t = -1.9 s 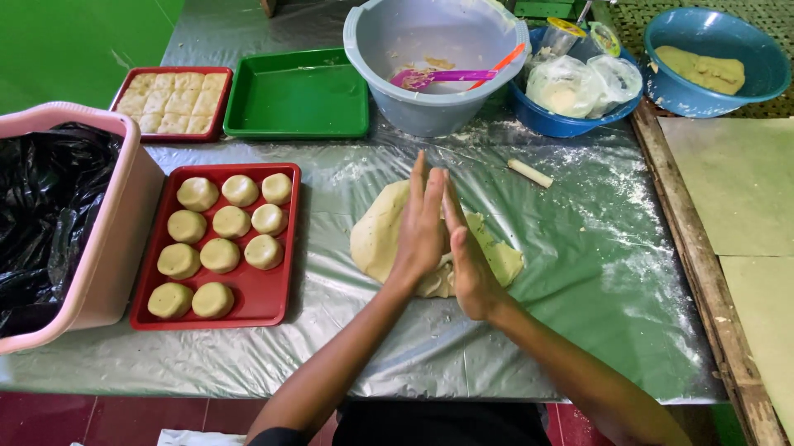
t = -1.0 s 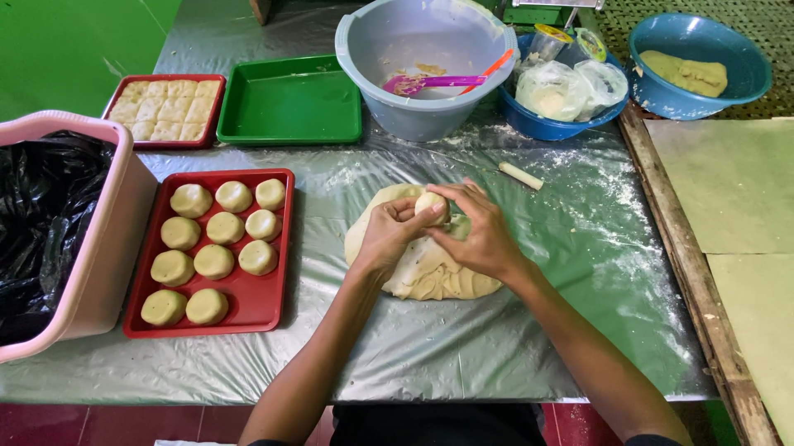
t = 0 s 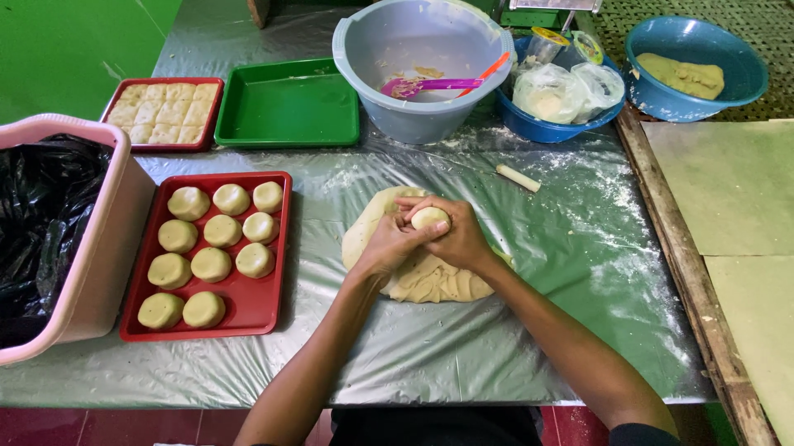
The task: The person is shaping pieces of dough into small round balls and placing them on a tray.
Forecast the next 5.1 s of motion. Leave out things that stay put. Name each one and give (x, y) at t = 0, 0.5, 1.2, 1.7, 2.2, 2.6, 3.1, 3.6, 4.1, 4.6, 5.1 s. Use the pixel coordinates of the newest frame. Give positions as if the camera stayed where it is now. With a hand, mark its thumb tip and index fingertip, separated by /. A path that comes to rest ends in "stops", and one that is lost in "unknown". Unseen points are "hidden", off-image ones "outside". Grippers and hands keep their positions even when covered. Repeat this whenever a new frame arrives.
left hand: (442, 226)/(437, 224) (452, 221)/(444, 223) (448, 228)/(438, 222) (438, 219)/(438, 219) (446, 220)/(436, 226) (448, 222)/(440, 222) (441, 210)/(438, 211) (446, 213)/(441, 213) (437, 207)/(434, 207) stops
right hand: (407, 233)/(404, 219) (415, 232)/(408, 218) (413, 232)/(419, 221) (416, 232)/(410, 217) (416, 226)/(415, 214) (410, 229)/(407, 191) (417, 237)/(410, 188) (414, 237)/(405, 205) (413, 231)/(410, 194) (421, 222)/(419, 192) (416, 223)/(421, 194)

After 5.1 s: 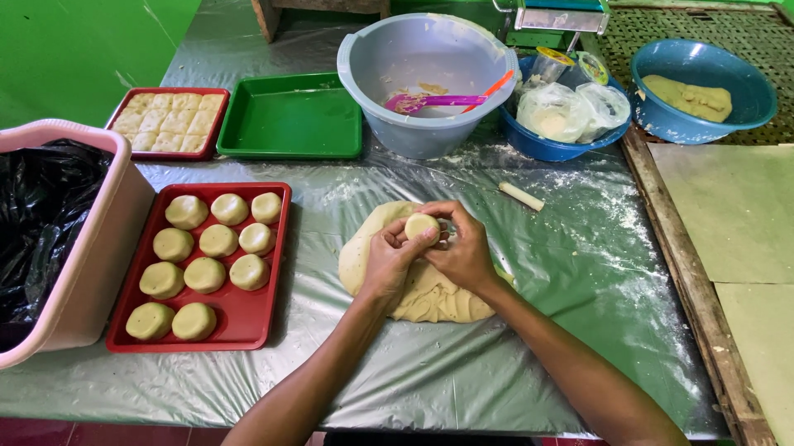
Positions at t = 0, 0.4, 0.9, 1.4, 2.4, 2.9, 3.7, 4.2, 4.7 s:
left hand: (438, 229)/(431, 218) (450, 247)/(440, 232) (437, 228)/(435, 218) (438, 228)/(434, 221) (431, 222)/(420, 208) (412, 217)/(415, 213) (430, 221)/(428, 219) (431, 220)/(429, 215) (438, 232)/(431, 220)
right hand: (413, 239)/(419, 211) (408, 238)/(414, 221) (418, 238)/(413, 211) (417, 243)/(411, 206) (440, 220)/(421, 202) (411, 249)/(410, 206) (414, 243)/(419, 198) (413, 241)/(420, 201) (415, 235)/(413, 206)

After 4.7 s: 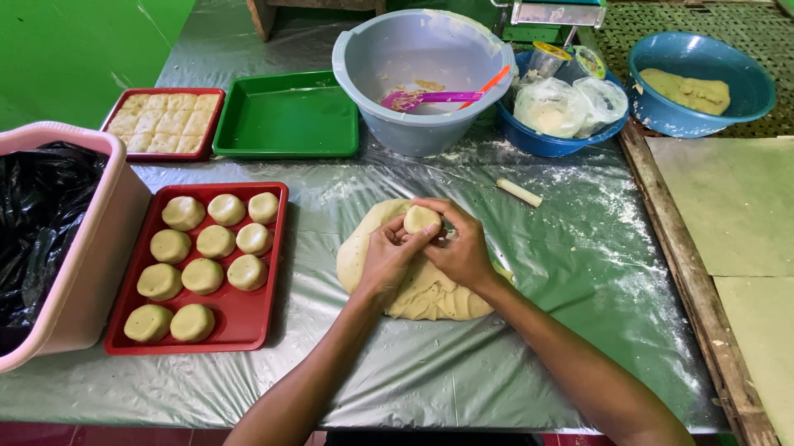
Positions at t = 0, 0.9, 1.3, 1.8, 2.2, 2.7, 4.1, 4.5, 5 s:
left hand: (436, 230)/(429, 217) (425, 221)/(430, 223) (425, 217)/(430, 219) (429, 222)/(427, 217) stops
right hand: (412, 233)/(410, 204) (411, 244)/(409, 206) (409, 245)/(414, 205) (410, 245)/(416, 199) (409, 240)/(413, 208) (408, 247)/(409, 210) (409, 240)/(417, 208) (407, 241)/(406, 208) (410, 256)/(402, 217)

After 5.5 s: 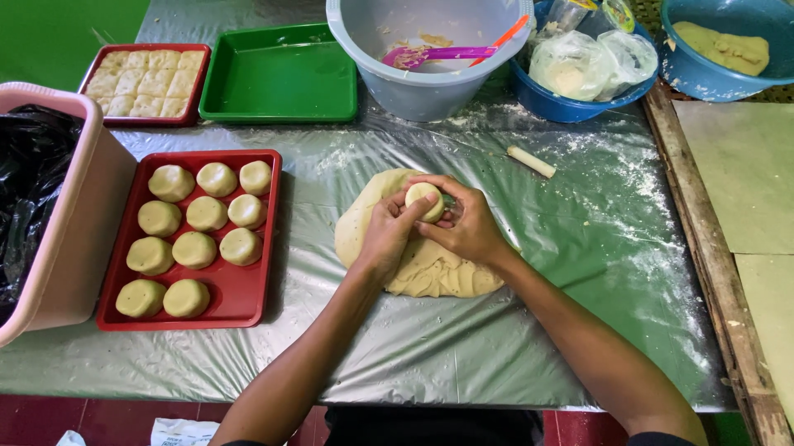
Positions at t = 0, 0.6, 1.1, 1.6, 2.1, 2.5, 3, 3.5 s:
small round dough ball: (424, 201) (422, 201) (430, 201) (429, 201) (426, 206) (423, 205) (416, 163) (222, 286)
left hand: (439, 193)/(438, 197) (440, 193)/(437, 196) (444, 200)/(434, 194) (440, 195)/(437, 200) (441, 195)/(441, 200) (438, 196)/(428, 190) (399, 188)/(414, 188) (448, 210)/(440, 210)
right hand: (410, 232)/(408, 185) (414, 228)/(414, 185) (417, 224)/(415, 186) (415, 226)/(416, 186) (409, 232)/(405, 192) (415, 237)/(409, 176) (405, 189)/(393, 142) (232, 292)/(208, 286)

